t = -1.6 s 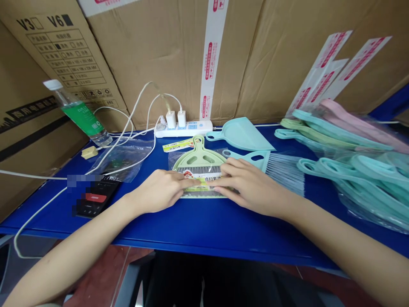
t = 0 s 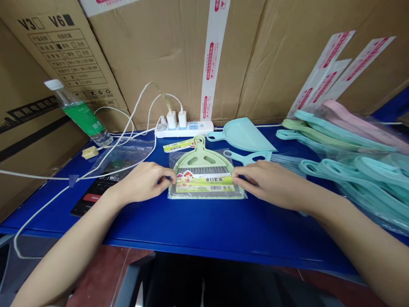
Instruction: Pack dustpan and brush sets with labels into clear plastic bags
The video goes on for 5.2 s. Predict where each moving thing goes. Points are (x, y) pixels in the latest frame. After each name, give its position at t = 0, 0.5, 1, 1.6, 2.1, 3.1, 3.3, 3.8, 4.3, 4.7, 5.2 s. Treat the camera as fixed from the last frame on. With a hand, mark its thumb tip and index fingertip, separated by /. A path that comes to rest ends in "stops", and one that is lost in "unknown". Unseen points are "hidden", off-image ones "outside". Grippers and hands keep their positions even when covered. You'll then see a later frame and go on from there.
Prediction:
left hand: (164, 180)/(174, 188) (167, 180)/(172, 187) (168, 177)/(169, 183) (183, 188)/(197, 184) (181, 188)/(201, 185) (176, 184)/(191, 185) (172, 182)/(186, 187) (160, 180)/(176, 188) (162, 180)/(169, 189) (170, 174)/(170, 181) (188, 184)/(188, 180)
right hand: (234, 177)/(243, 188) (231, 177)/(239, 188) (230, 177)/(239, 189) (219, 187)/(209, 188) (215, 189)/(204, 188) (219, 188)/(210, 188) (223, 189)/(216, 189) (232, 189)/(226, 192) (233, 182)/(238, 191) (228, 180)/(237, 192) (220, 185)/(218, 188)

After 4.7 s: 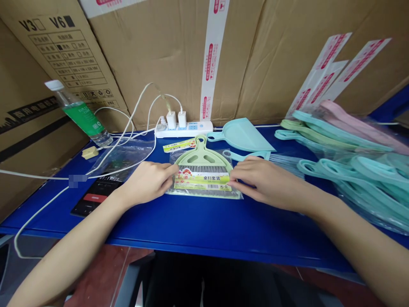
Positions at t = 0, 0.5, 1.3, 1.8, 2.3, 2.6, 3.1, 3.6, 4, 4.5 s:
left hand: (170, 173)/(170, 180) (188, 184)/(188, 180) (172, 177)/(171, 185) (170, 176)/(166, 187) (175, 179)/(168, 185) stops
right hand: (227, 180)/(236, 192) (220, 184)/(217, 188) (221, 183)/(221, 189) (228, 179)/(242, 193) (230, 177)/(236, 187) stops

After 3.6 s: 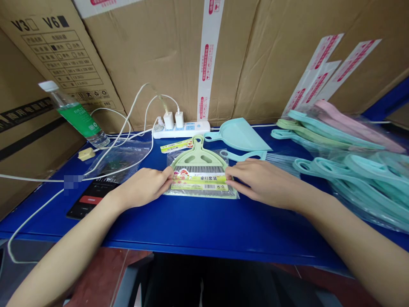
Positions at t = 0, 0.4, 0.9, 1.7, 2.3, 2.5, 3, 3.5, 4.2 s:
left hand: (171, 180)/(165, 185) (171, 180)/(165, 185) (171, 180)/(165, 186) (183, 187)/(188, 183) (185, 189)/(195, 182) (179, 186)/(188, 183) (171, 182)/(171, 185) (167, 179)/(167, 186) (178, 187)/(168, 199)
right hand: (226, 178)/(232, 187) (226, 178)/(232, 187) (226, 179)/(230, 186) (217, 183)/(214, 187) (208, 191)/(199, 189) (211, 187)/(202, 188) (222, 182)/(221, 191) (229, 179)/(232, 189) (219, 162)/(229, 160)

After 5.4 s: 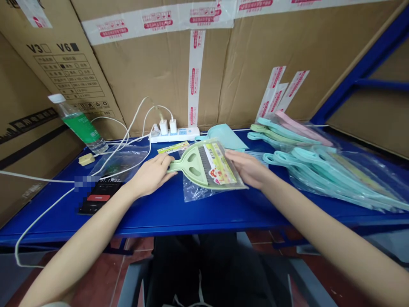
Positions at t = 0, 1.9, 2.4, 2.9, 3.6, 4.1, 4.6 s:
bagged green dustpan and brush set: (208, 166) (350, 159) (348, 158) stops
light blue hand brush: (254, 156) (254, 156) (254, 156) (254, 156) (254, 156) (266, 158) (278, 159)
left hand: (177, 171)/(174, 166) (179, 175)/(180, 177) (179, 177)/(178, 180) (179, 178)/(178, 182) (195, 182)/(183, 187) (217, 152)/(228, 147) (220, 152)/(219, 156)
right hand: (218, 159)/(210, 150) (310, 175)/(318, 149) unknown

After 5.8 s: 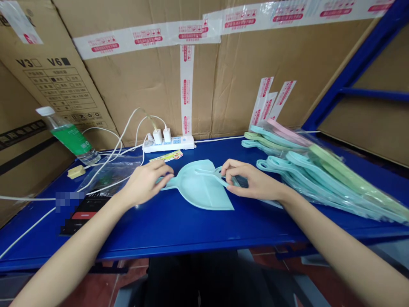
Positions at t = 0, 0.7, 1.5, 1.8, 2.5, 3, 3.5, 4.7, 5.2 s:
light blue hand brush: (234, 178) (201, 186) stops
left hand: (173, 175)/(173, 179) (168, 170)/(171, 178) (177, 177)/(179, 187) (178, 178)/(179, 188) (181, 180)/(174, 191) (182, 180)/(174, 191) (184, 181)/(176, 193) (183, 183)/(182, 190) (181, 183)/(185, 188)
right hand: (225, 187)/(235, 190) (198, 200)/(205, 199) (191, 203)/(180, 179) (189, 203)/(179, 180) (191, 194)/(179, 181) (191, 194)/(179, 181) (191, 196)/(179, 182) (190, 194)/(178, 181) (191, 197)/(183, 175)

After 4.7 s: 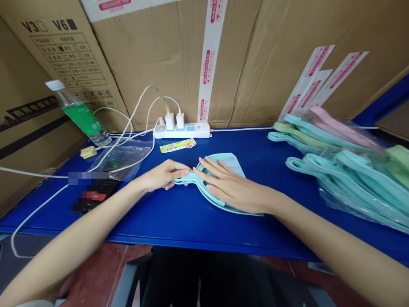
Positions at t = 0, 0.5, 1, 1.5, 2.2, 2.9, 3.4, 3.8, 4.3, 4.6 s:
light blue dustpan: (224, 183) (223, 183) (218, 188) (209, 190) stops
light blue hand brush: (213, 183) (213, 181) (211, 184) (202, 186) stops
left hand: (195, 174)/(193, 181) (192, 174)/(195, 180) (184, 172)/(173, 182) (172, 168)/(168, 180) (176, 168)/(171, 179) stops
right hand: (203, 188)/(188, 171) (203, 191)/(195, 165) (220, 165)/(208, 160) (215, 168)/(210, 168) (211, 178)/(208, 183) (213, 179)/(217, 184) stops

